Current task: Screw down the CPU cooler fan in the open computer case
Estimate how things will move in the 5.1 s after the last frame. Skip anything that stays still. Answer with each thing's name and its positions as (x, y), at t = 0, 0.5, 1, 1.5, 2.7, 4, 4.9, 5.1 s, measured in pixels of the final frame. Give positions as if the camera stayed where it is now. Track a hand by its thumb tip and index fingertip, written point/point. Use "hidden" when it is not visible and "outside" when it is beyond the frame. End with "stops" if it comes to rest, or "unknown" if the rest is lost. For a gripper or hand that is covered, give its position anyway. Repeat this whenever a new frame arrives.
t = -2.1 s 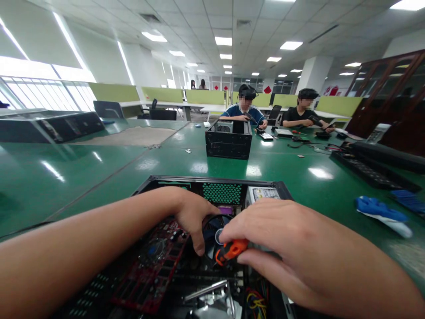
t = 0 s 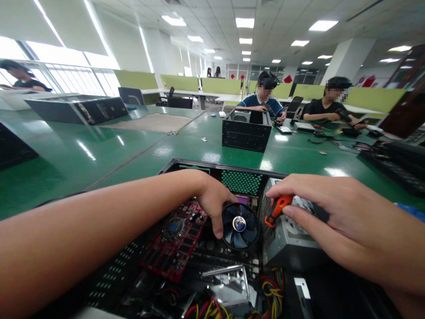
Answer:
orange and black screwdriver: (276, 211) (260, 242) (252, 239) (249, 247) (272, 217) (248, 246) (253, 242) (238, 265)
left hand: (214, 247)/(240, 227) (212, 244)/(238, 225) (212, 243)/(238, 224) (212, 244)/(237, 225) (210, 249)/(236, 228) (208, 246)/(235, 223) stops
right hand: (286, 206)/(261, 204) (281, 231)/(253, 232) (274, 248)/(247, 253) (277, 259)/(244, 250) (284, 213)/(257, 214) (275, 263)/(254, 239) (269, 310)/(250, 284) (263, 306)/(243, 302)

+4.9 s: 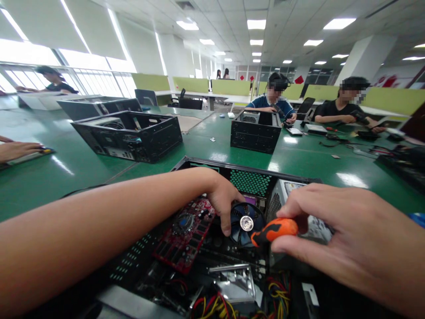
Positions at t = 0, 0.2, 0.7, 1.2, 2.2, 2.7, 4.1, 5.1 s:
orange and black screwdriver: (270, 232) (258, 251) (269, 251) (290, 217) (284, 215) (281, 212) (262, 236) (289, 218)
right hand: (289, 294)/(269, 270) (284, 288)/(264, 284) (284, 262)/(265, 265) (306, 220)/(283, 208) (301, 242)/(286, 221) (294, 212)/(266, 203) (291, 233)/(262, 234) (304, 212)/(277, 207)

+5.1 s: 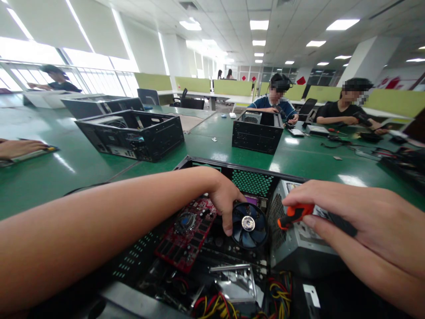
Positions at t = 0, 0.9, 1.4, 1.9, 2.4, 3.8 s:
orange and black screwdriver: (292, 216) (278, 240) (265, 238) (272, 242) (316, 213) (271, 240)
right hand: (306, 210)/(280, 205) (291, 240)/(268, 233) (289, 249)/(271, 230) (300, 241)/(280, 222) (322, 225)/(293, 204) (286, 250)/(266, 248)

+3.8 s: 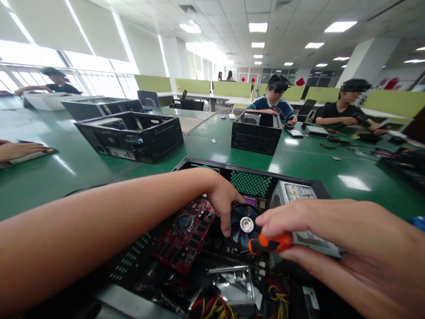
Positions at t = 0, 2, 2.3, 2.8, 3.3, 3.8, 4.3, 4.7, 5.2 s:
orange and black screwdriver: (266, 243) hidden (282, 216) (291, 217) (264, 241) (260, 238) stops

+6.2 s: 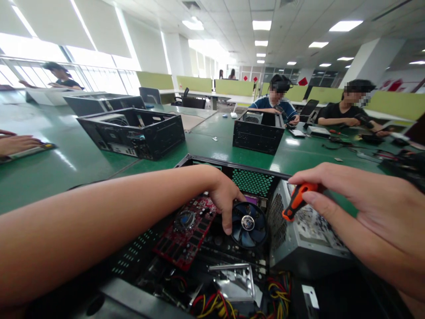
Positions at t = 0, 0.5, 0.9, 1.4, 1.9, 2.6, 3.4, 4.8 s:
orange and black screwdriver: (296, 201) (289, 206) (289, 206) (291, 206) (289, 206) (289, 212) (263, 240) (272, 244)
right hand: (306, 195)/(289, 193) (298, 196)/(280, 196) (300, 200)/(282, 199) (303, 199)/(284, 198) (301, 197)/(280, 197) (303, 211)/(276, 206) (286, 261)/(265, 230) (296, 254)/(272, 243)

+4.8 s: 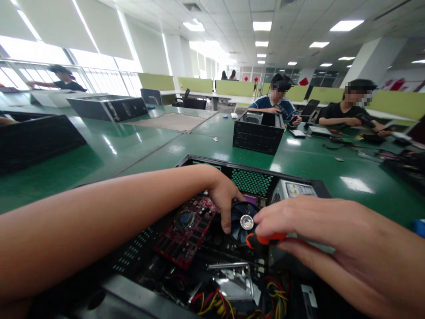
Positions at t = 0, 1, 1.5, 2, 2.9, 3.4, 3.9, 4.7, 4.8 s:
orange and black screwdriver: (262, 238) (283, 209) (279, 210) (281, 213) (285, 219) (264, 238) (265, 237) (256, 236) (255, 237)
right hand: (284, 248)/(261, 237) (299, 199)/(274, 201) (294, 204)/(268, 199) unknown

